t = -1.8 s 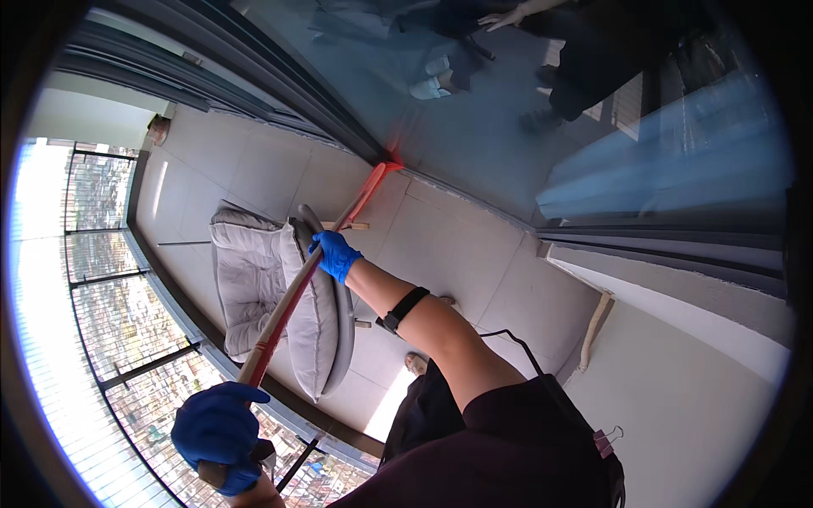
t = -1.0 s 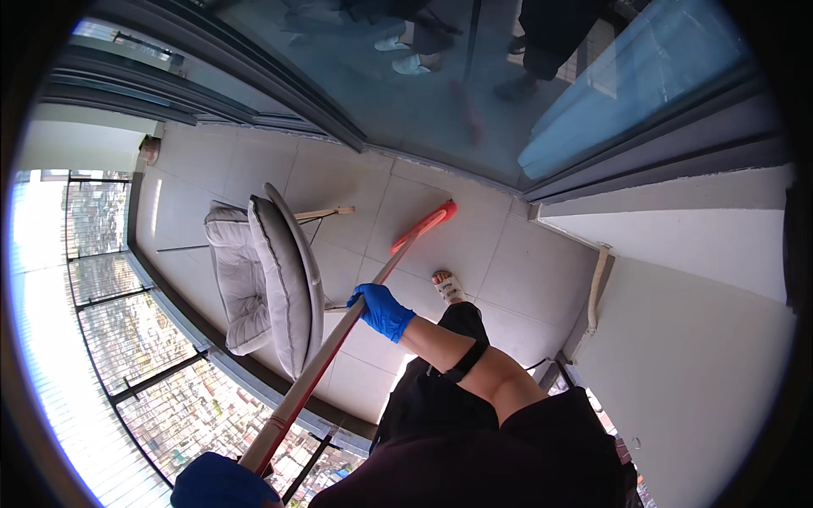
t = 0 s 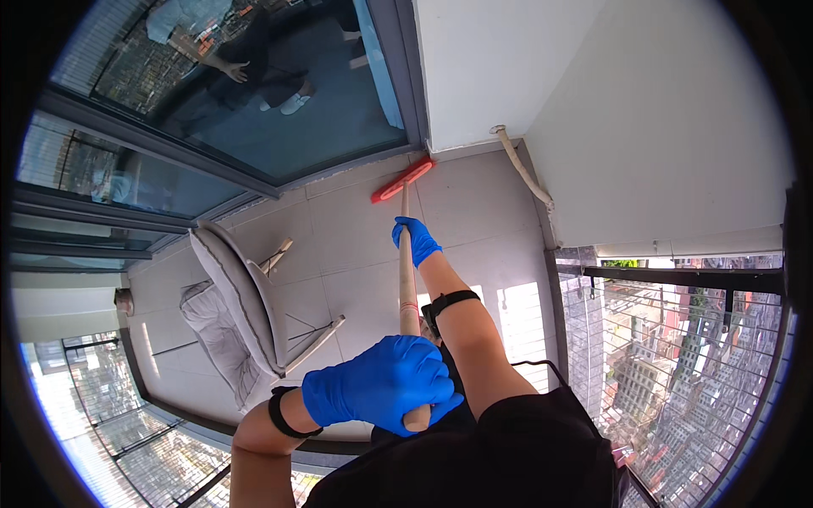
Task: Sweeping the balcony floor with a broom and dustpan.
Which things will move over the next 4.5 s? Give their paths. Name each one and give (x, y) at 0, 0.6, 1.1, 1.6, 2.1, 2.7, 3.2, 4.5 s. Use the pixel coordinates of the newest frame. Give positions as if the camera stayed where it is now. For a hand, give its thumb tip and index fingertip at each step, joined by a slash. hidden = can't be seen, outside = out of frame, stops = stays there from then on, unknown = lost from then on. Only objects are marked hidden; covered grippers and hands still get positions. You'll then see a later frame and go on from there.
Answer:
red broom: (406, 264) (542, 251) (596, 330) (568, 330) (558, 362) (550, 458) (562, 503) outside
left hand: (438, 407)/(419, 403) (590, 393)/(590, 385) (655, 504)/(666, 471) (599, 483)/(615, 467) (586, 462)/(584, 450) outside outside outside
right hand: (396, 221)/(403, 227) (509, 204)/(511, 211) (543, 290)/(542, 295) (535, 285)/(534, 286) (533, 318)/(533, 319) (549, 402)/(548, 401) (566, 446)/(565, 445) (466, 456)/(467, 456)

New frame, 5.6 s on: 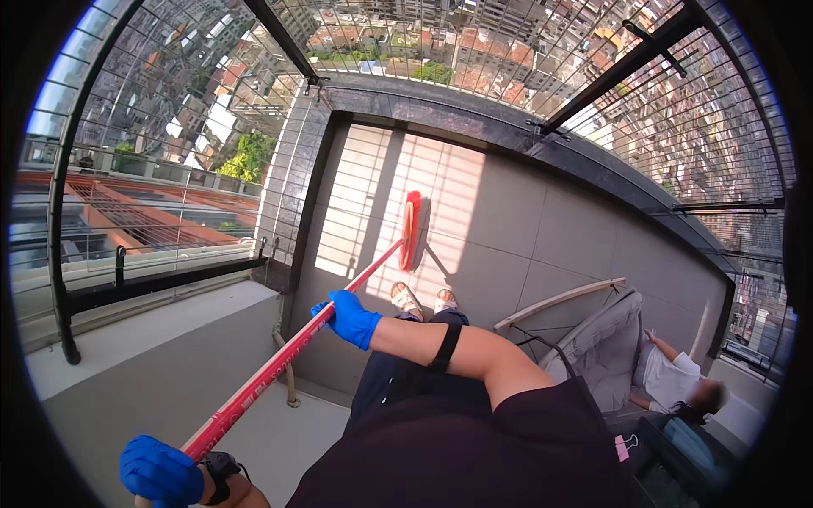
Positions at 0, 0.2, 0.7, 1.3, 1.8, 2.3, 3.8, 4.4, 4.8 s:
red broom: (309, 331) (326, 332) (496, 310) (337, 404) (456, 377) (470, 334) (562, 183) (600, 192) (668, 230)
left hand: (170, 490)/(175, 486) (351, 435)/(333, 440) (439, 392)/(434, 398) outside (365, 466)/(359, 467) outside/(451, 496) (519, 113)/(511, 126) (634, 173)/(626, 174) (688, 200)/(683, 203)
right hand: (329, 289)/(327, 293) (320, 297)/(321, 300) (502, 274)/(500, 274) (336, 342)/(338, 345) (469, 321)/(468, 322) (449, 278)/(445, 280) (544, 193)/(544, 194) (578, 202)/(577, 202) (640, 231)/(641, 232)

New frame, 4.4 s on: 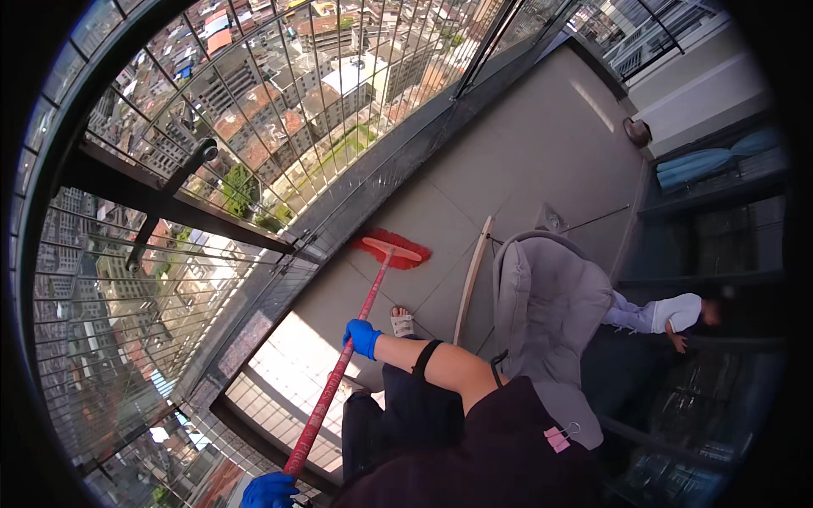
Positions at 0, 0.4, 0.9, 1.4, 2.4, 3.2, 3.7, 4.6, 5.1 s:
red broom: (342, 363) (449, 239) (402, 306) (507, 181) (485, 194) (476, 209) (468, 210) (472, 218) (522, 210)
grey cushioned rocking chair: (549, 317) (549, 317) (549, 317) (549, 317) (549, 317) (526, 371) (493, 416) (414, 461) (438, 487)
left hand: (303, 482)/(303, 485) (388, 337)/(389, 349) (433, 390)/(399, 422) (439, 254)/(427, 268) (410, 92)/(410, 101) (437, 101)/(446, 99) (448, 107)/(454, 103) (446, 87)/(445, 90) (541, 91)/(538, 104)
right hand: (360, 314)/(360, 317) (439, 226)/(441, 228) (388, 290)/(388, 291) (470, 231)/(461, 236) (456, 486)/(447, 493) (474, 442)/(469, 440) (440, 502)/(438, 500) outside (398, 418)/(405, 415)

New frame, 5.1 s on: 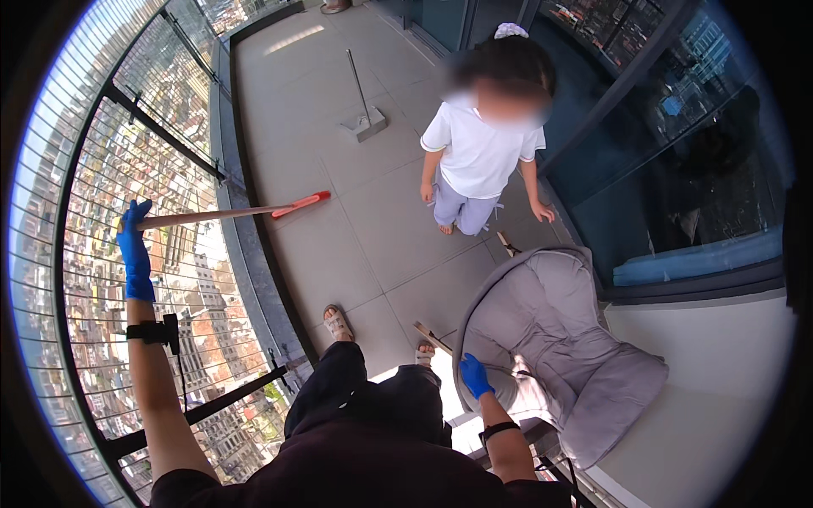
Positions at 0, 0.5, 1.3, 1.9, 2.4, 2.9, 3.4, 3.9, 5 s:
red broom: (226, 213) (143, 162) (280, 157) (263, 73) (385, 76) (429, 98) (417, 74) (423, 95) (379, 43)
grey cushioned rocking chair: (559, 349) (591, 359) stops
left hand: (137, 200)/(151, 194) (87, 179)/(100, 191) (211, 72)/(205, 88) (177, 8)/(176, 26) (326, 6)/(312, 10) (374, 13)/(366, 18) outside (380, 18)/(376, 20) outside
right hand: (450, 359)/(454, 351) (301, 251)/(305, 254) (327, 200)/(325, 197) (283, 116)/(282, 115) (424, 126)/(423, 124) (449, 156)/(448, 154) (428, 128)/(428, 126) (434, 150)/(435, 147) (388, 81)/(387, 81)

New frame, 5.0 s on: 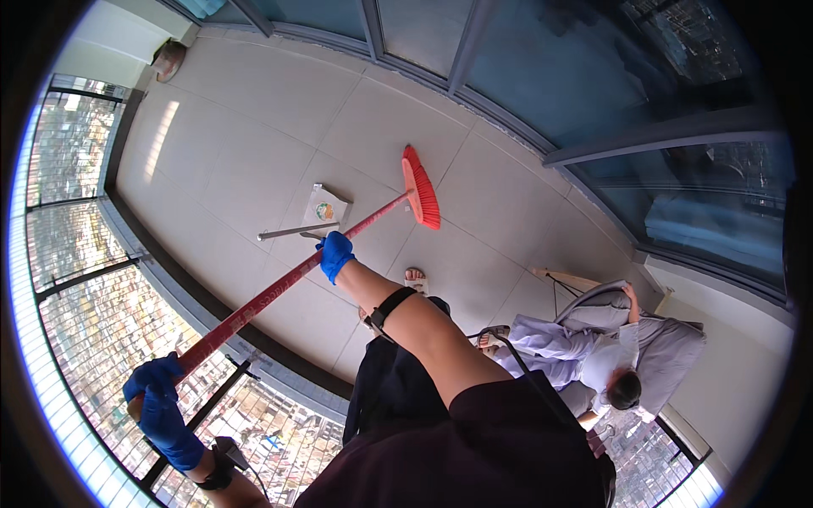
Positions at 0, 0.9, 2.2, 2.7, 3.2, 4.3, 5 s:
red broom: (302, 269) (513, 169) (500, 146) (439, 169) (331, 319) (205, 308) (263, 116)
grey long-handled dustpan: (325, 212) (322, 216) (358, 371) (356, 369) stops
left hand: (152, 387)/(165, 393) (287, 221)/(283, 219) (358, 428)/(355, 424) (346, 443)/(346, 457) (156, 432)/(151, 372) (72, 402)/(93, 418) (84, 110)/(88, 131)
right hand: (332, 231)/(331, 230) (487, 167)/(483, 166) (470, 156)/(462, 163) (419, 184)/(420, 188) (394, 261)/(391, 265) (258, 272)/(255, 274) (300, 148)/(295, 149)

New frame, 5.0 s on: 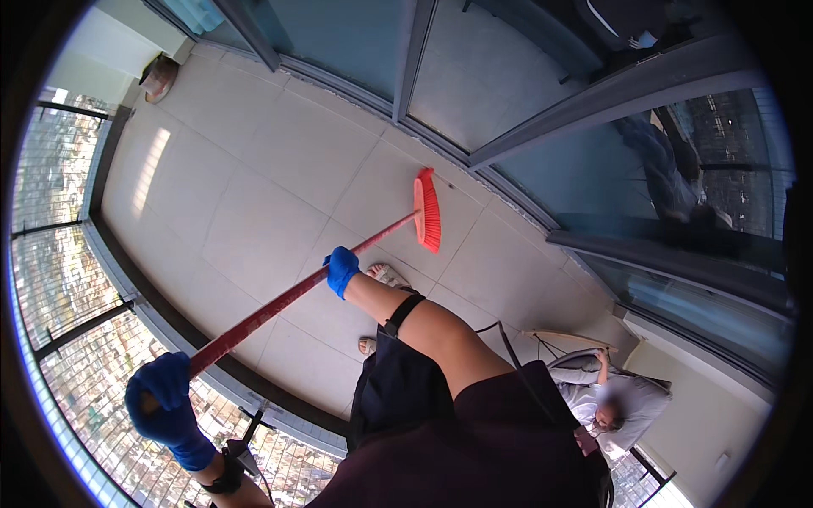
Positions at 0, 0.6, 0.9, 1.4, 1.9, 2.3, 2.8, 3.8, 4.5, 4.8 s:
red broom: (310, 282) (254, 336) (233, 393) (186, 353) (154, 344) (127, 320) (153, 310) (207, 343) (139, 402) (106, 314)
left hand: (140, 389)/(169, 413) (171, 469)/(197, 475) (176, 500)/(192, 506) (140, 474)/(156, 478) (91, 429)/(103, 436) (87, 415)/(95, 417) (120, 420)/(126, 422) (139, 441)/(153, 449) unknown
right hand: (325, 261)/(320, 263) (291, 278)/(290, 284) (261, 350)/(261, 354) (227, 303)/(226, 306) (198, 320)/(197, 323) (165, 275)/(168, 275) (185, 298)/(186, 300) (262, 299)/(259, 299) (183, 395)/(183, 395) (141, 288)/(144, 287)

